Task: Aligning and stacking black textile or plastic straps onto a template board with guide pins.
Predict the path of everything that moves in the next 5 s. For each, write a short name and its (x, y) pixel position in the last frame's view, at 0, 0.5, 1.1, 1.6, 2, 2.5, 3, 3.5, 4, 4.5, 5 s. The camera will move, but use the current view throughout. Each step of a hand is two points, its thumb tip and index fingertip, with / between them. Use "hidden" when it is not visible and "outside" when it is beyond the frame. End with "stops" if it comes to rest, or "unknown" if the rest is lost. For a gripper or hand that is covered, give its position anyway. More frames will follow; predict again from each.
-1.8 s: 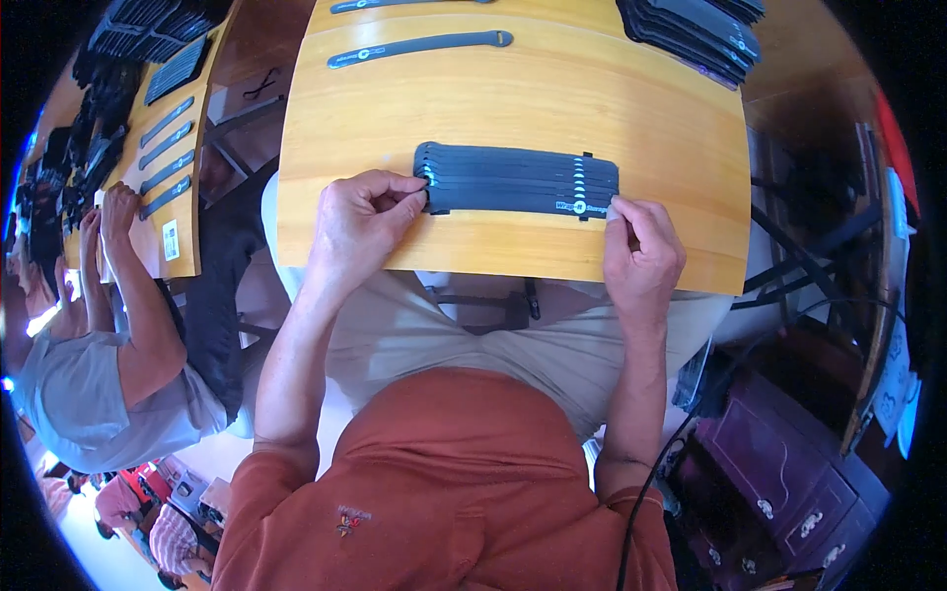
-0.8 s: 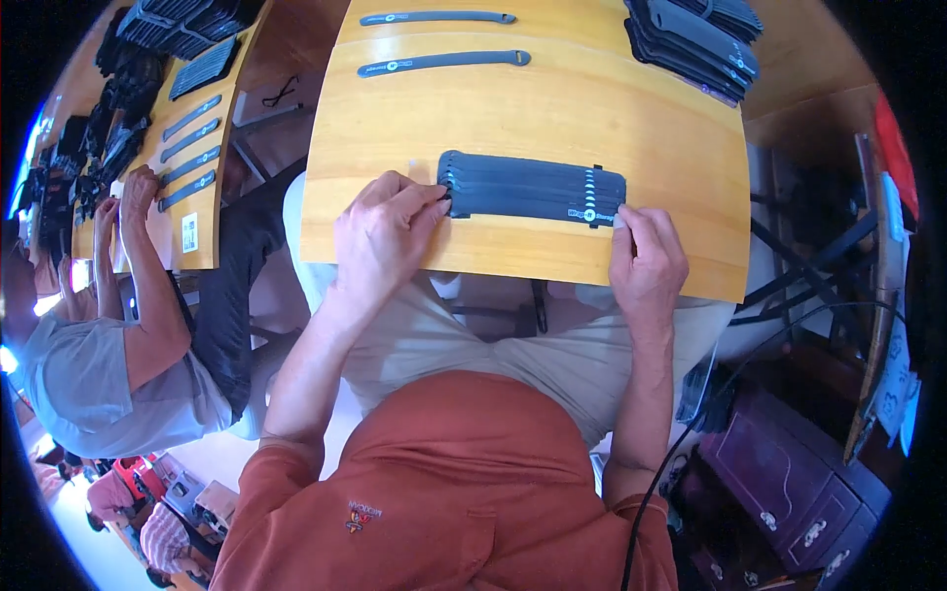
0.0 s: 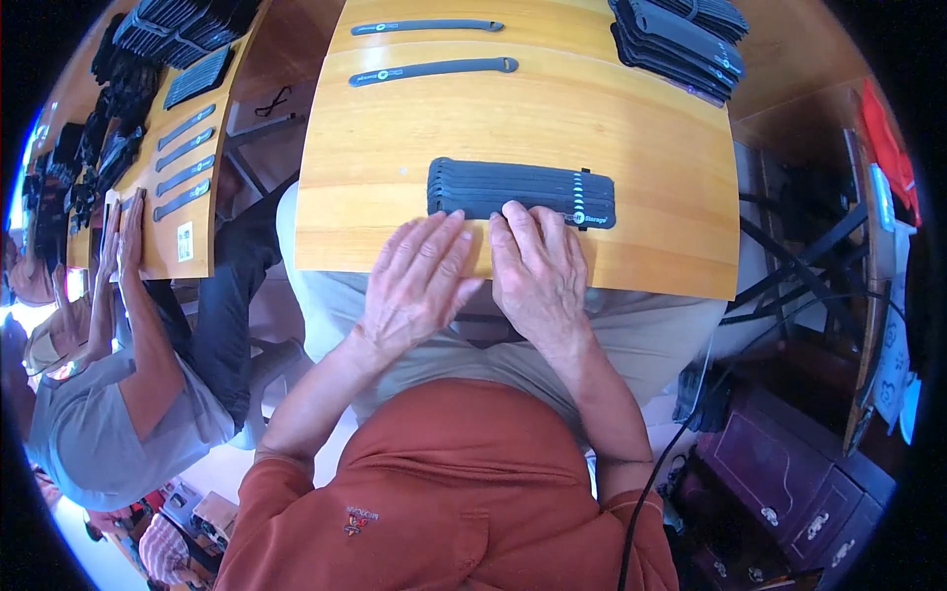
black strap with logo: (434, 66) (434, 66) (434, 66) (434, 66) (434, 66) (434, 66) (434, 66) (416, 97) (377, 102) (496, 170) (530, 245)
left hand: (469, 276)/(461, 235) (484, 281)/(470, 226) (492, 280)/(467, 207) (506, 261)/(474, 201) (506, 255)/(484, 188) (513, 254)/(497, 190) (449, 254)/(433, 184) (448, 242)/(426, 188) (433, 213)/(427, 174) (446, 258)/(449, 250) (435, 262)/(438, 245)
right hand: (503, 246)/(502, 218) (497, 243)/(500, 219) (520, 254)/(532, 225) (524, 253)/(542, 217) (537, 261)/(554, 214) (530, 239)/(542, 195) (576, 193)/(596, 157) (478, 109)/(475, 88) (450, 160)/(445, 141) (476, 261)/(470, 237) (604, 234)/(602, 215)

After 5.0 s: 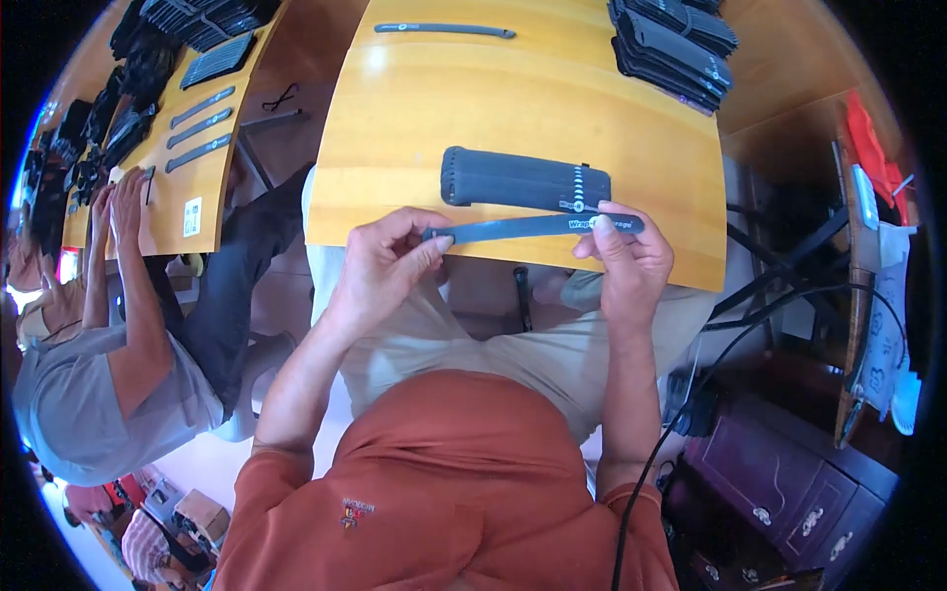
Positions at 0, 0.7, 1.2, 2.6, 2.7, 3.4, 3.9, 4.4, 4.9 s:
black strap with logo: (533, 226) (526, 205) stops
left hand: (441, 243)/(444, 229) (440, 202)/(439, 191) (438, 199)/(439, 194) (435, 205)/(436, 201) stops

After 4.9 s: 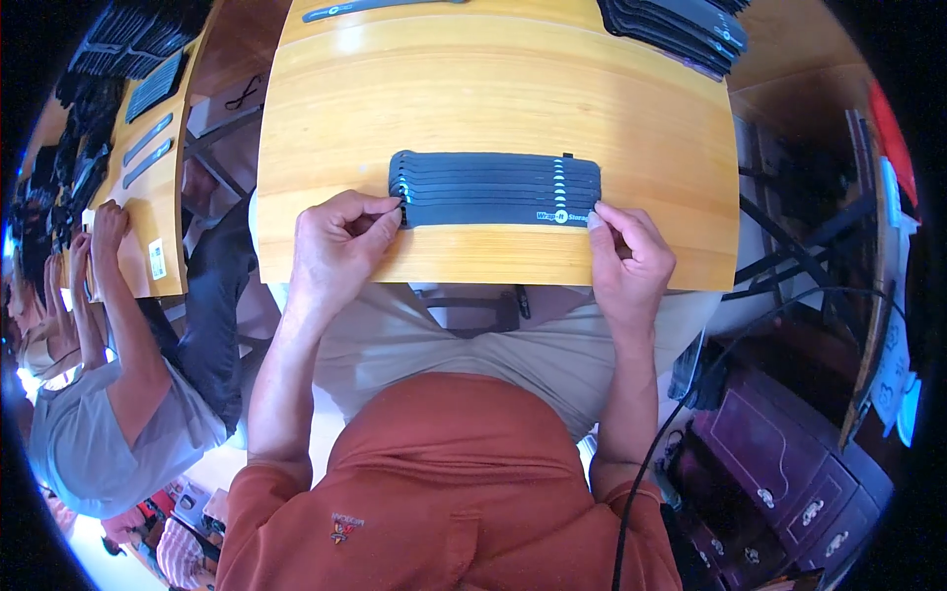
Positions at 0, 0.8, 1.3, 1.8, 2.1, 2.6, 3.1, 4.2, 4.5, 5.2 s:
left hand: (393, 216)/(393, 210) (391, 217)/(391, 209) (391, 215)/(393, 210) (389, 213)/(388, 207) (391, 213)/(390, 209) (393, 212)/(392, 203) (397, 214)/(397, 204) (441, 265)/(417, 195) (424, 272)/(409, 200) (431, 276)/(413, 205)
right hand: (595, 216)/(598, 208) (596, 219)/(597, 210) (594, 219)/(596, 210) (600, 222)/(604, 208) (603, 225)/(610, 206) (586, 227)/(592, 209) (522, 237)/(531, 217) (467, 259)/(486, 200) (555, 244)/(580, 200) (462, 11)/outside

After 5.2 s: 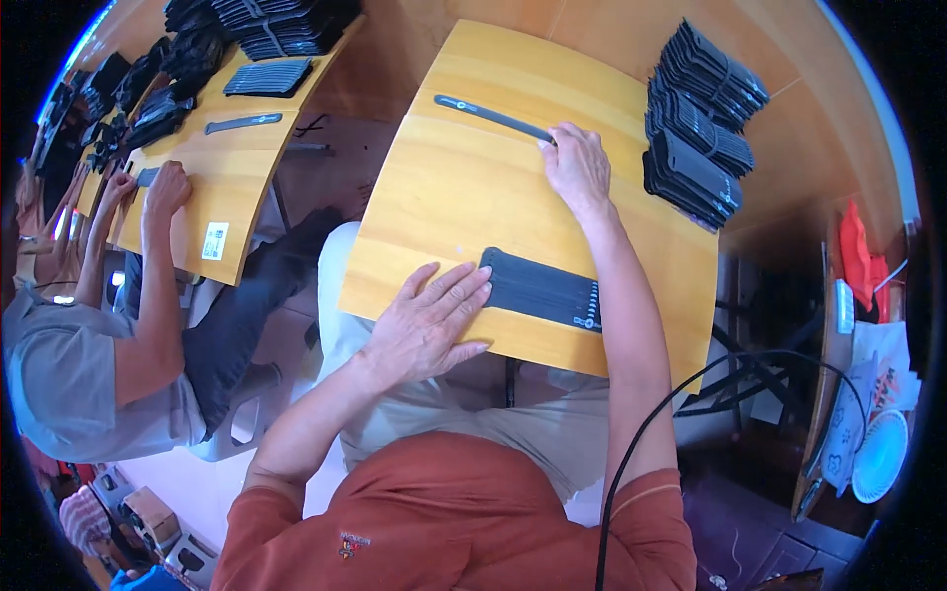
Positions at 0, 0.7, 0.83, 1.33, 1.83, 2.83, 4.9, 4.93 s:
black strap with logo: (499, 117) (559, 158) (557, 191) (569, 340) (548, 337) (544, 315) stops
left hand: (483, 346)/(484, 287) (480, 311)/(477, 273) (486, 298)/(483, 270) (479, 349)/(480, 348) (463, 323)/(463, 315) (466, 293)/(464, 291) stops
right hand: (549, 144)/(556, 132) (566, 211)/(570, 205) (536, 224)/(539, 226) (600, 330)/(594, 313) (594, 344)/(589, 334) (605, 338)/(610, 324) stops

